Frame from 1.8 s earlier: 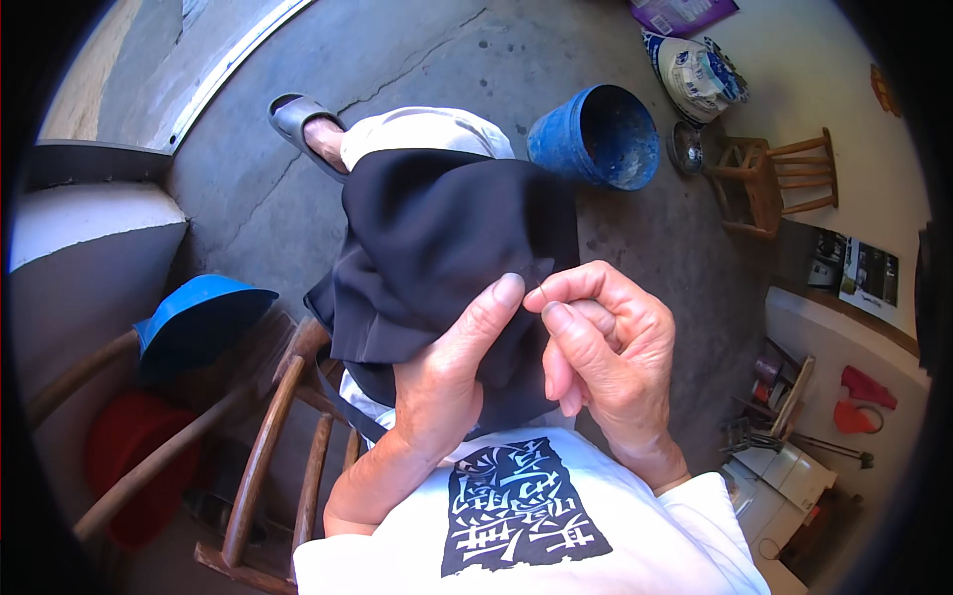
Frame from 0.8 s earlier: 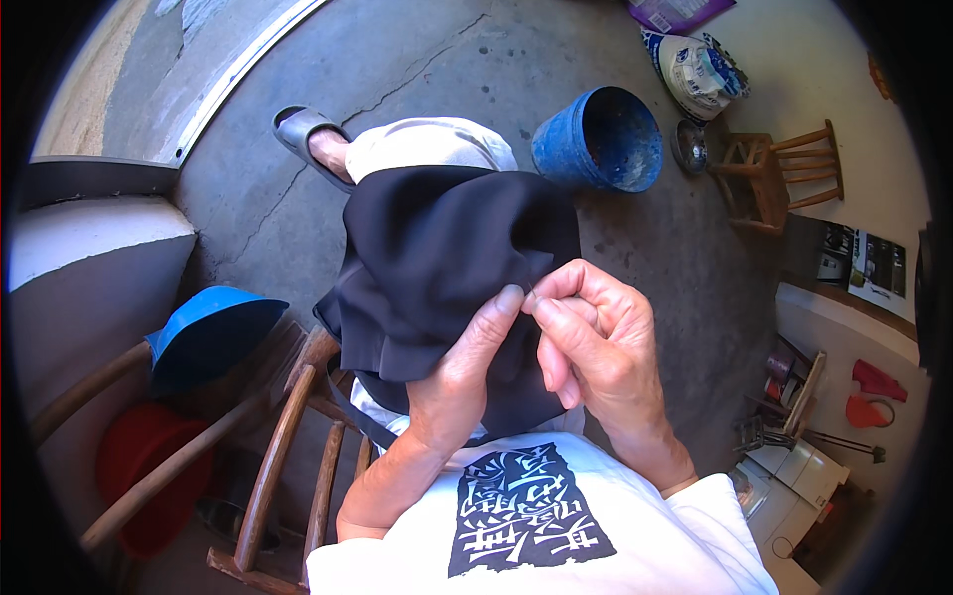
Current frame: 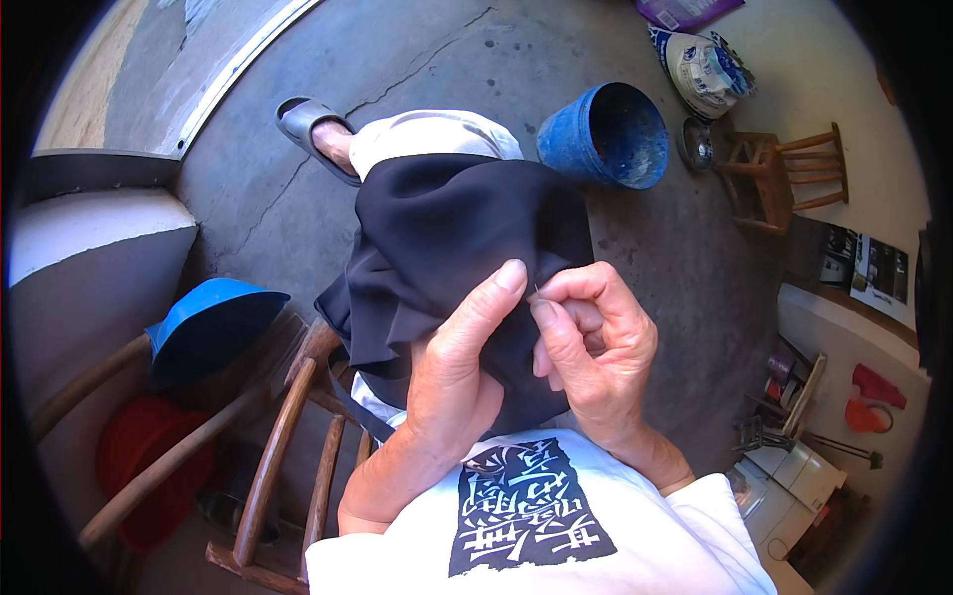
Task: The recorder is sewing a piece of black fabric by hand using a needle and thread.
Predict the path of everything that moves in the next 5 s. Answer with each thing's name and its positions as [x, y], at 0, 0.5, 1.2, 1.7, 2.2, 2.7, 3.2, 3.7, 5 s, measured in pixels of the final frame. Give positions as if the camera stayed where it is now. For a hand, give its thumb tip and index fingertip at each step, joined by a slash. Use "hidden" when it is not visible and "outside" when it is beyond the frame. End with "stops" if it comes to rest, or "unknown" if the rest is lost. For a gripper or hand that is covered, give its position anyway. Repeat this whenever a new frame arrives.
black fabric: [462, 256] [461, 256] [463, 256] [460, 260] [461, 259] [460, 262] [444, 250] [432, 265] [430, 241]
sewing needle with thread: [536, 289] [538, 291] [542, 288] [540, 288] [539, 288] [539, 286] [505, 266] [469, 224] [596, 111]
left hand: [502, 276]/[518, 260] [498, 279]/[514, 268] [506, 285]/[521, 265] [506, 284]/[522, 276] [506, 293]/[523, 278] [513, 287]/[529, 284] [465, 252]/[436, 195] [438, 204]/[427, 167] [438, 255]/[415, 190]
right hand: [540, 309]/[542, 306] [542, 310]/[546, 309] [544, 305]/[544, 305] [543, 306]/[547, 309] [545, 304]/[547, 307] [548, 304]/[553, 309] [559, 263]/[558, 226] [485, 191]/[489, 201] [647, 60]/[626, 64]

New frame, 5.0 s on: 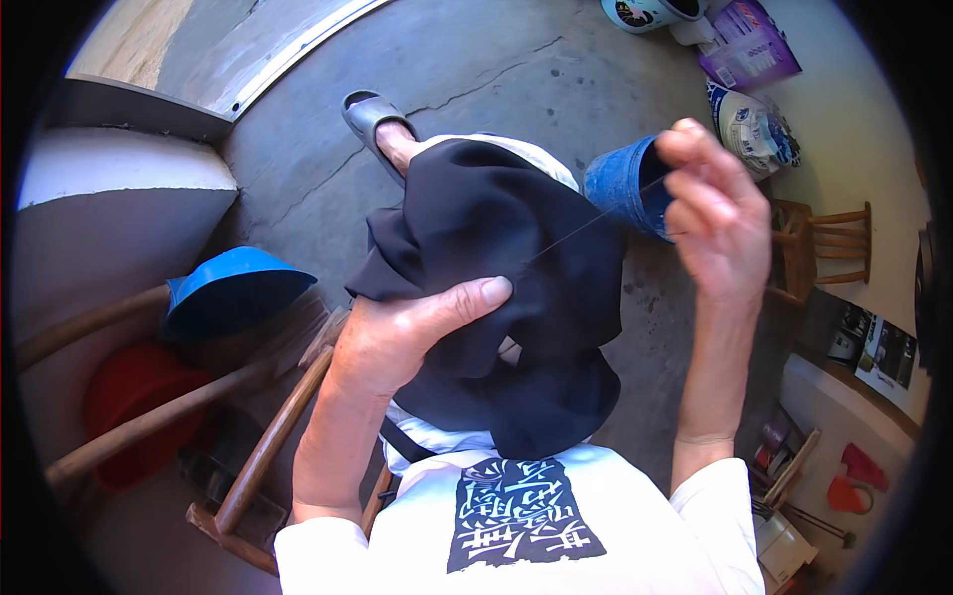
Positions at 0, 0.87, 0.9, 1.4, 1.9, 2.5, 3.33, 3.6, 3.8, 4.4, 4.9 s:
black fabric: [499, 268] [485, 295] [484, 294] [487, 287] [483, 285] [496, 281] [502, 293] [508, 298] [502, 251] [492, 257] [505, 298]
sewing needle with thread: [663, 176] [843, 143] [841, 142] [828, 138] hidden hidden hidden hidden hidden hidden hidden
left hand: [509, 283]/[490, 215] [478, 268]/[481, 217] [478, 266]/[482, 216] [479, 271]/[472, 202] [453, 264]/[461, 227] [476, 233]/[474, 195] [523, 263]/[501, 179] [521, 265]/[498, 189] [528, 267]/[498, 193] [522, 268]/[501, 200] [494, 255]/[485, 208]
right hand: [716, 138]/[698, 138] [865, 145]/[867, 152] [862, 144]/[865, 150] [849, 138]/[846, 137] [856, 160]/[850, 148] [527, 196]/[529, 178] [551, 164]/[558, 172] [542, 196]/[551, 214] [531, 211]/[538, 224] [542, 230]/[552, 234] [658, 203]/[652, 175]

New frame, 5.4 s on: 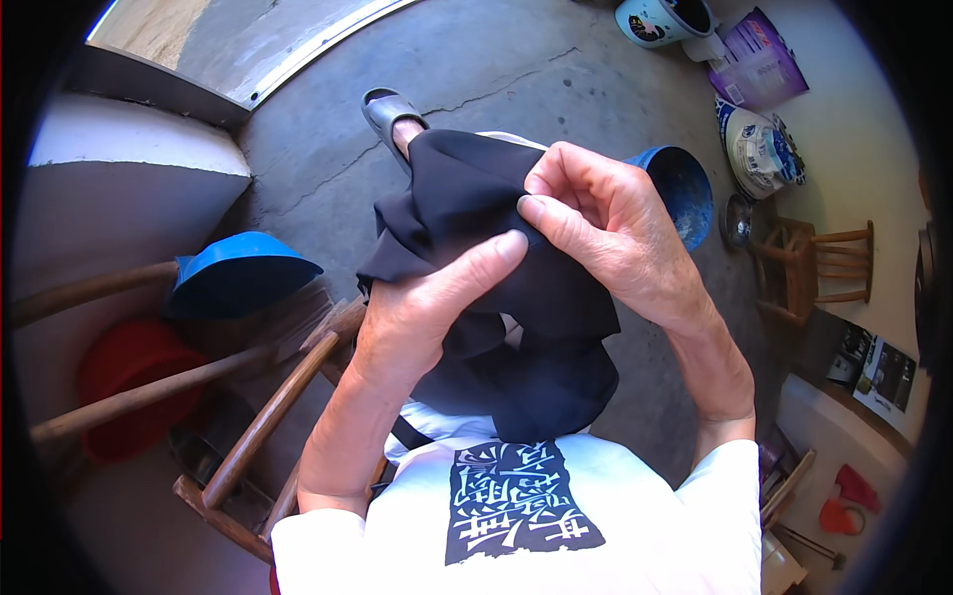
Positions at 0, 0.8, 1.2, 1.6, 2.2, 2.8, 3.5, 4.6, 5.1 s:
sewing needle with thread: hidden hidden hidden hidden [570, 250] [838, 226] hidden hidden hidden
left hand: [513, 244]/[505, 191] [521, 261]/[513, 198] [513, 268]/[509, 210] [505, 276]/[506, 214] [509, 250]/[498, 212] [467, 239]/[460, 209] [429, 224]/[440, 213] [502, 227]/[488, 185] [511, 263]/[496, 188]
right hand: [527, 208]/[544, 212] [539, 210]/[552, 213] [544, 225]/[557, 236] [537, 230]/[551, 233] [584, 256]/[593, 251] [848, 222]/[846, 227] [844, 275]/[842, 276] [527, 225]/[535, 238] [514, 238]/[538, 248]

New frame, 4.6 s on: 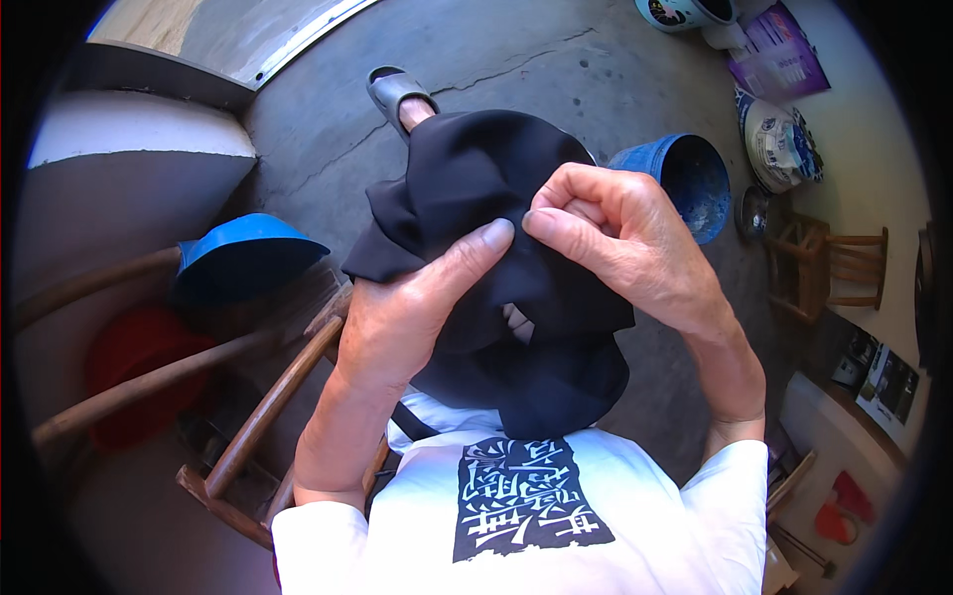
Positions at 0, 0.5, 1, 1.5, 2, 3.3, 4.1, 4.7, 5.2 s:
black fabric: [506, 275] [512, 293] [497, 256] [499, 254] [492, 251] [494, 253] [492, 258] stops
sewing needle with thread: hidden hidden hidden hidden [548, 253] [538, 262] [540, 267] stops
left hand: [511, 230]/[497, 180] [520, 268]/[505, 183] [520, 270]/[513, 203] [519, 266]/[507, 201] [511, 264]/[504, 199] [513, 271]/[505, 212] [513, 276]/[510, 211] [526, 281]/[515, 210] [533, 284]/[522, 213]
right hand: [538, 223]/[546, 237] [524, 240]/[549, 249] [527, 228]/[550, 252] [563, 232]/[569, 234] [576, 251]/[572, 240] [573, 262]/[558, 243] [560, 254]/[556, 244] [553, 257]/[548, 260] [557, 257]/[550, 256]

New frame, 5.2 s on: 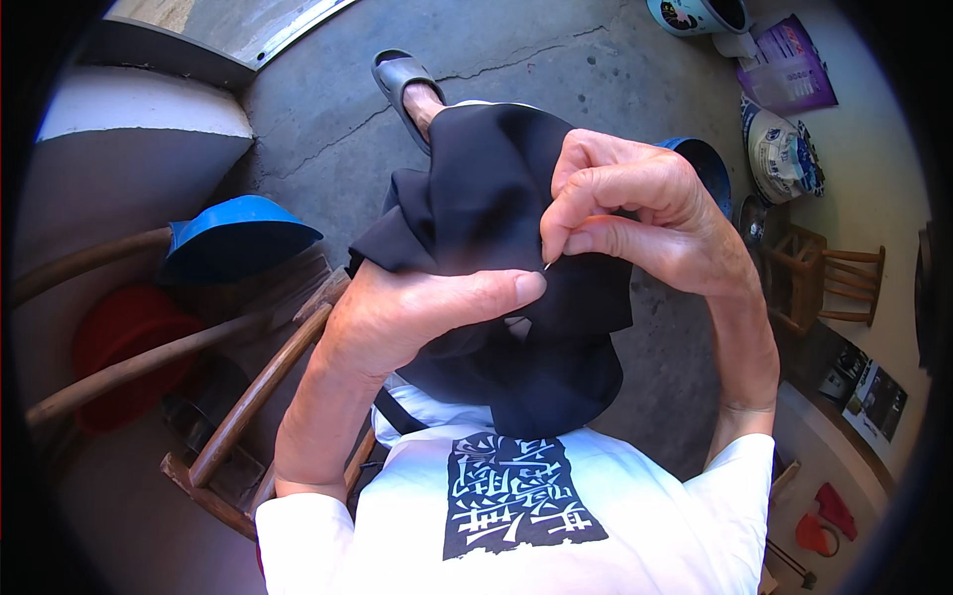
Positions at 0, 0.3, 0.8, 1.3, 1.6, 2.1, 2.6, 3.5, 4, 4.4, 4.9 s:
left hand: [541, 279]/[531, 204] [536, 278]/[531, 210] [545, 279]/[538, 208] [544, 276]/[537, 203] [542, 279]/[537, 209] [545, 279]/[535, 204] [537, 271]/[533, 198] [531, 259]/[525, 194] [527, 260]/[517, 194] [531, 259]/[519, 192] [538, 265]/[527, 196]
right hand: [565, 252]/[558, 251] [565, 254]/[559, 253] [568, 254]/[563, 253] [567, 256]/[560, 255] [568, 259]/[559, 254] [568, 262]/[565, 260] [570, 257]/[565, 257] [577, 255]/[567, 247] [586, 248]/[570, 247] [577, 252]/[572, 248] [569, 259]/[569, 259]

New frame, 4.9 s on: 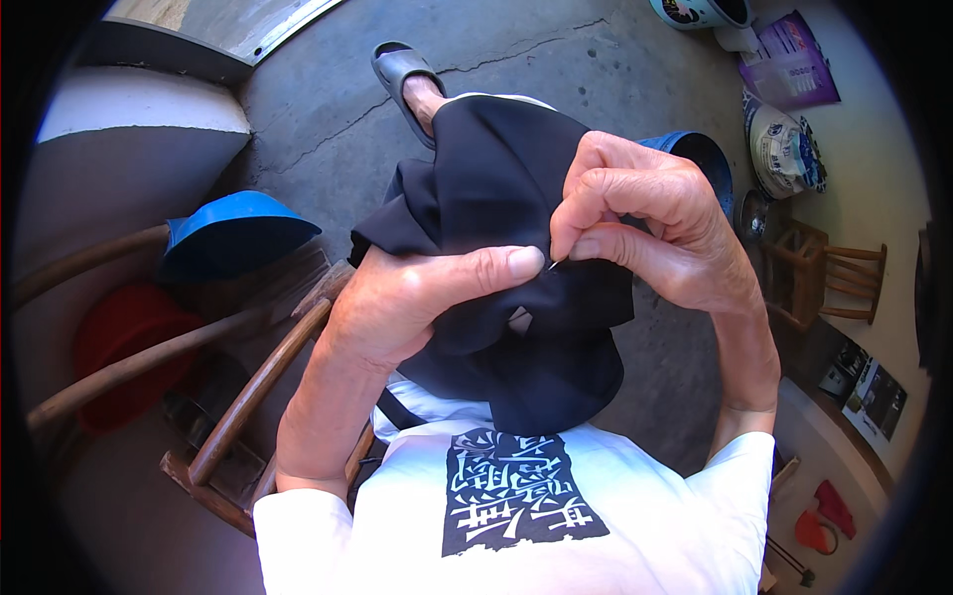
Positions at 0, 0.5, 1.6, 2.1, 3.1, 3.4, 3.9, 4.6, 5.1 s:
black fabric: [499, 234] [501, 229] [496, 303] [502, 303] [512, 313] [499, 317] [518, 288] [524, 243] [530, 255]
sewing needle with thread: [554, 265] [552, 265] [539, 260] [566, 270] [570, 275] hidden hidden hidden hidden
left hand: [537, 258]/[526, 186] [545, 256]/[533, 184] [501, 255]/[523, 239] [530, 255]/[549, 235] [523, 260]/[552, 246] [534, 255]/[554, 250] [523, 241]/[523, 204] [559, 264]/[527, 206] [570, 280]/[539, 217]
right hand: [569, 252]/[569, 251] [573, 249]/[572, 244] [561, 287]/[557, 281] [519, 400]/[510, 415] [575, 293]/[584, 303] [555, 333]/[541, 347] [589, 440]/[586, 446] [583, 455]/[582, 461] [660, 384]/[649, 397]

